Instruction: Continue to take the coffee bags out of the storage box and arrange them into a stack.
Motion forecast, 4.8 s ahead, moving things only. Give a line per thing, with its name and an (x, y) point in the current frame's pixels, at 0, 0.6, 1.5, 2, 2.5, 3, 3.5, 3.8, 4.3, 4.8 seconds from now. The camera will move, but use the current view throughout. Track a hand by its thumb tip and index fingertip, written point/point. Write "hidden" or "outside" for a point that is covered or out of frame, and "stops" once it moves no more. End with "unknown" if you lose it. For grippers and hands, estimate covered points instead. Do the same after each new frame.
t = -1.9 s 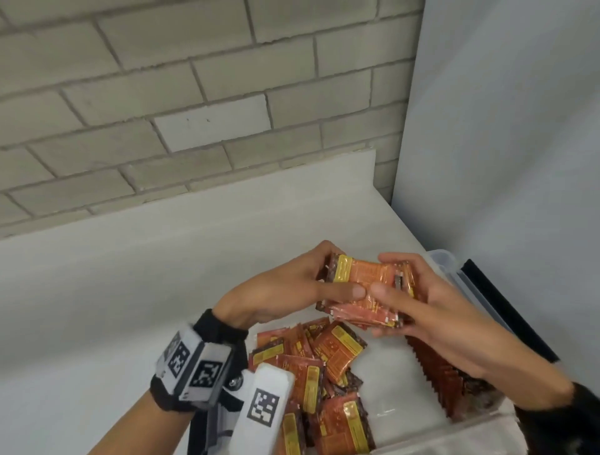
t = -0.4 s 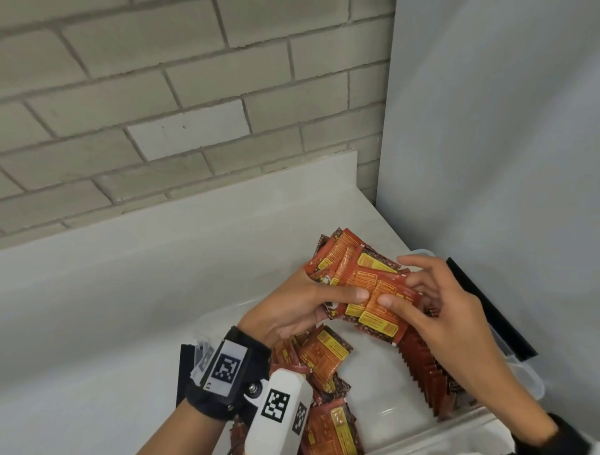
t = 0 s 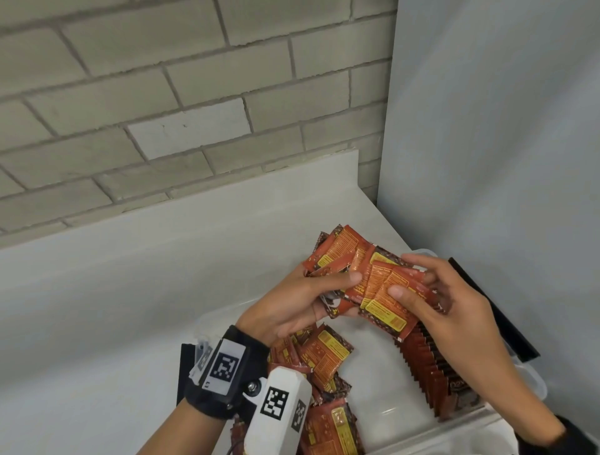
bunch of orange coffee bags: (367, 280) (363, 282) (376, 294) (377, 289) (383, 300) (404, 311) (437, 330) (434, 332) (405, 304) (346, 283)
left hand: (360, 280)/(368, 264) (351, 258)/(370, 253) (360, 268)/(380, 265) (348, 244)/(374, 249) (401, 296)/(408, 274) (425, 335)/(444, 324) (455, 294)/(466, 294) (455, 294)/(466, 289) (415, 321)/(442, 289) (380, 262)/(395, 255)
right hand: (398, 295)/(403, 259) (391, 303)/(386, 269) (387, 299)/(387, 272) (397, 296)/(393, 276) (395, 301)/(392, 284) (422, 331)/(425, 255) (404, 383)/(424, 267) (399, 388)/(427, 247) (395, 372)/(414, 206) (415, 262)/(405, 254)

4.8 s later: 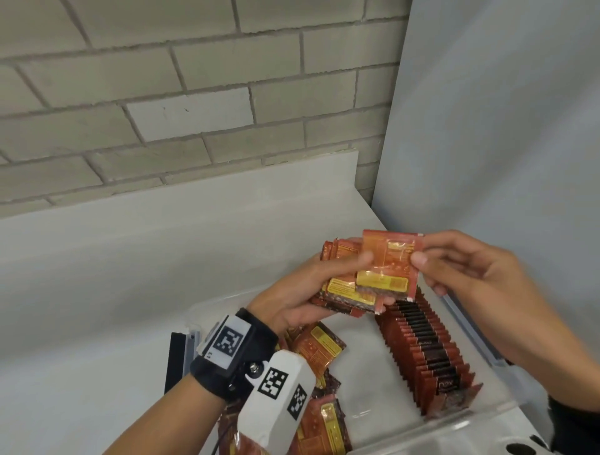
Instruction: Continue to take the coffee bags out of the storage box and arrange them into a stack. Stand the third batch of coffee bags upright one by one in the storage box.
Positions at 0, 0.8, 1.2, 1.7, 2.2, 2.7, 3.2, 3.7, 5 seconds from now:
bunch of orange coffee bags: (347, 280) (334, 261) (316, 248) (328, 266) (333, 264) (329, 259) (331, 259) (330, 255) (316, 248)
orange and black coffee bag: (389, 265) (379, 249) (390, 247) (359, 304) (365, 318) (364, 310) stops
orange and black coffee bag: hidden hidden hidden hidden hidden hidden (338, 264) (340, 259) (356, 242)
left hand: (383, 260)/(396, 255) (364, 256)/(373, 240) (339, 225)/(342, 221) (358, 248)/(359, 264) (353, 243)/(363, 251) (345, 246)/(351, 246) (349, 247)/(352, 243) (345, 241)/(353, 235) (343, 230)/(345, 211)
right hand: (417, 262)/(407, 254) (388, 278)/(386, 284) (418, 257)/(412, 248) (363, 288)/(357, 292) (372, 299)/(363, 302) (374, 299)/(366, 302) (372, 300)/(364, 303) (381, 271)/(377, 253) (379, 270)/(370, 254)

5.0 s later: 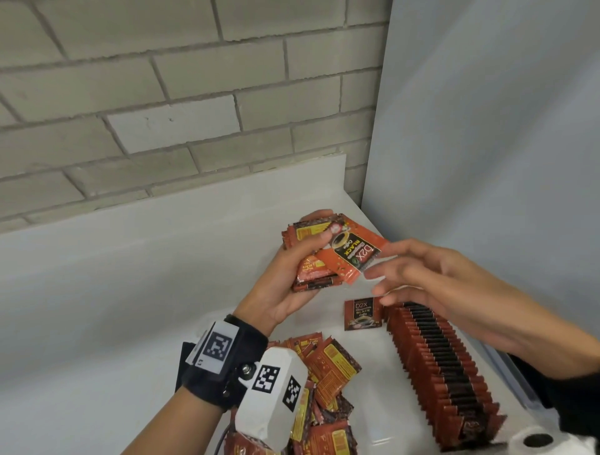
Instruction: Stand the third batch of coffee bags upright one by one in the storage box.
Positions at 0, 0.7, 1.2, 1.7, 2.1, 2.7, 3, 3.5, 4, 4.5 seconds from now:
bunch of orange coffee bags: (312, 255) (305, 247) (310, 250) (318, 256) (318, 259) (315, 261) (323, 264) (325, 265) (320, 264) (314, 253)
orange and black coffee bag: (352, 248) (355, 242) (364, 316) stops
orange and black coffee bag: hidden hidden hidden (325, 253) (336, 259) (345, 266) (367, 246) (353, 250) (353, 243) (363, 281)
left hand: (338, 236)/(339, 217) (329, 234)/(329, 211) (311, 221)/(322, 219) (327, 239)/(334, 221) (338, 248)/(339, 222) (348, 257)/(348, 225) (327, 226)/(355, 234) (349, 247)/(356, 227) (344, 261)/(347, 224) (332, 227)/(335, 227)
right hand: (377, 274)/(366, 259) (368, 265)/(368, 265) (370, 300)/(368, 301) (374, 304)/(367, 303) (375, 304)/(372, 304) (361, 266)/(358, 266) (381, 248)/(386, 252) (358, 273)/(369, 267) (371, 247)/(379, 224) (380, 273)/(376, 270)

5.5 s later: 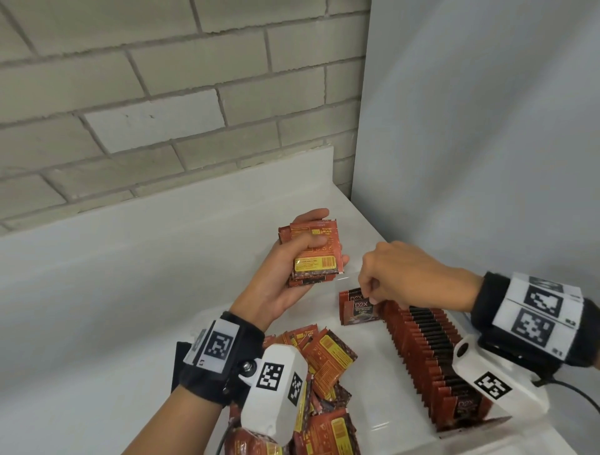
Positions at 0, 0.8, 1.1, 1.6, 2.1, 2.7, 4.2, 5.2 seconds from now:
bunch of orange coffee bags: (312, 251) (317, 256) (321, 265) (319, 270) (306, 250) (301, 247) (316, 256) (306, 248)
orange and black coffee bag: (318, 249) (333, 254) (346, 226) (354, 273) (346, 237) (362, 307) (362, 311) hidden
orange and black coffee bag: hidden hidden hidden hidden hidden (306, 248) (341, 267) (364, 310)
left hand: (327, 240)/(332, 213) (344, 248)/(339, 215) (308, 213)/(350, 228) (348, 251)/(355, 232) (327, 226)/(328, 207) (311, 217)/(318, 216) (350, 260)/(347, 230) (316, 223)/(321, 223)
right hand: (368, 293)/(363, 294) (348, 263)/(345, 254) (364, 240)/(365, 235) (369, 256)/(353, 247) (352, 259)/(350, 258) (371, 294)/(367, 297) (356, 253)/(351, 229) (380, 298)/(384, 299)

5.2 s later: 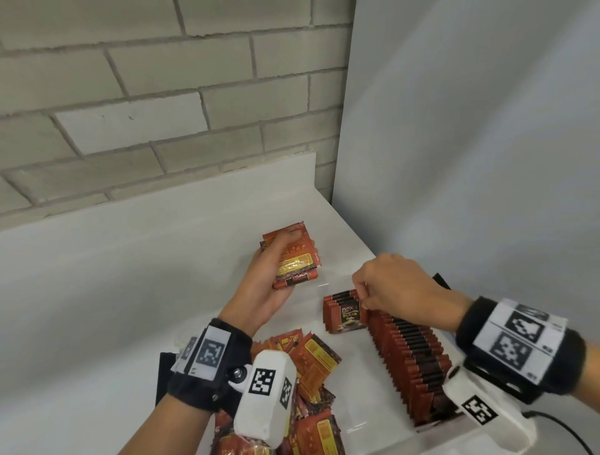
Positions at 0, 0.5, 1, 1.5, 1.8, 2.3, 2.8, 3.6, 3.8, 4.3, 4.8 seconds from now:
bunch of orange coffee bags: (292, 255) (296, 258) (305, 259) (341, 255) (336, 263) (335, 266) (327, 246) (326, 244) (328, 245) (332, 245) (326, 241)
orange and black coffee bag: hidden hidden (311, 256) (357, 255) (360, 260) (368, 282) (370, 244) (347, 320) (349, 319) stops
orange and black coffee bag: hidden hidden hidden hidden hidden hidden hidden (329, 249) (331, 250) (340, 252) (359, 248)
left hand: (303, 231)/(307, 230) (304, 230)/(310, 227) (316, 241)/(316, 232) (368, 246)/(369, 226) (328, 206)/(368, 238) (370, 264)/(386, 250) (346, 216)/(358, 212) (338, 225)/(346, 212) (339, 227)/(348, 213) (349, 232)/(355, 212) (356, 242)/(359, 212)
right hand: (363, 301)/(367, 303) (359, 304)/(360, 294) (352, 300)/(359, 291) (367, 273)/(368, 264) (382, 271)/(381, 266) (390, 267)/(371, 254) (378, 271)/(383, 272) (348, 309)/(343, 299) (350, 308)/(341, 295) (354, 313)/(360, 296) (368, 250)/(372, 253)

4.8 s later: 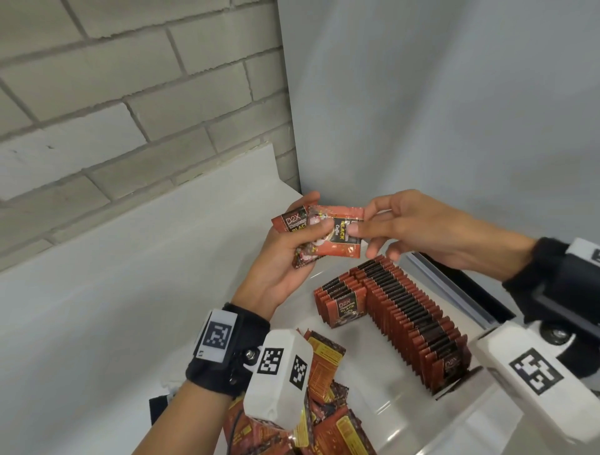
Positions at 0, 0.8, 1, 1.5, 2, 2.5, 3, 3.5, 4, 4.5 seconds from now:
bunch of orange coffee bags: (300, 233) (308, 238) (311, 235) (309, 235) (314, 237) (322, 242) (345, 273) (351, 311) (349, 316) (347, 308)
orange and black coffee bag: (336, 232) (352, 265) (348, 300) (349, 311) (350, 313) (352, 311) (352, 311) hidden hidden hidden
left hand: (332, 226)/(327, 195) (318, 205)/(327, 193) (322, 215)/(331, 207) (321, 215)/(331, 211) (331, 217)/(337, 213) (344, 227)/(343, 226) (340, 264)/(342, 258) (355, 306)/(341, 302) (366, 288)/(344, 273) (308, 318)/(312, 294)
right hand: (346, 232)/(351, 233) (370, 249)/(368, 247) (356, 284)/(354, 283) (352, 294)/(349, 301) (353, 302)/(348, 292) (342, 251)/(338, 245) (360, 271)/(361, 259) (351, 340)/(356, 331) (346, 348)/(342, 326) (343, 344)/(337, 320)

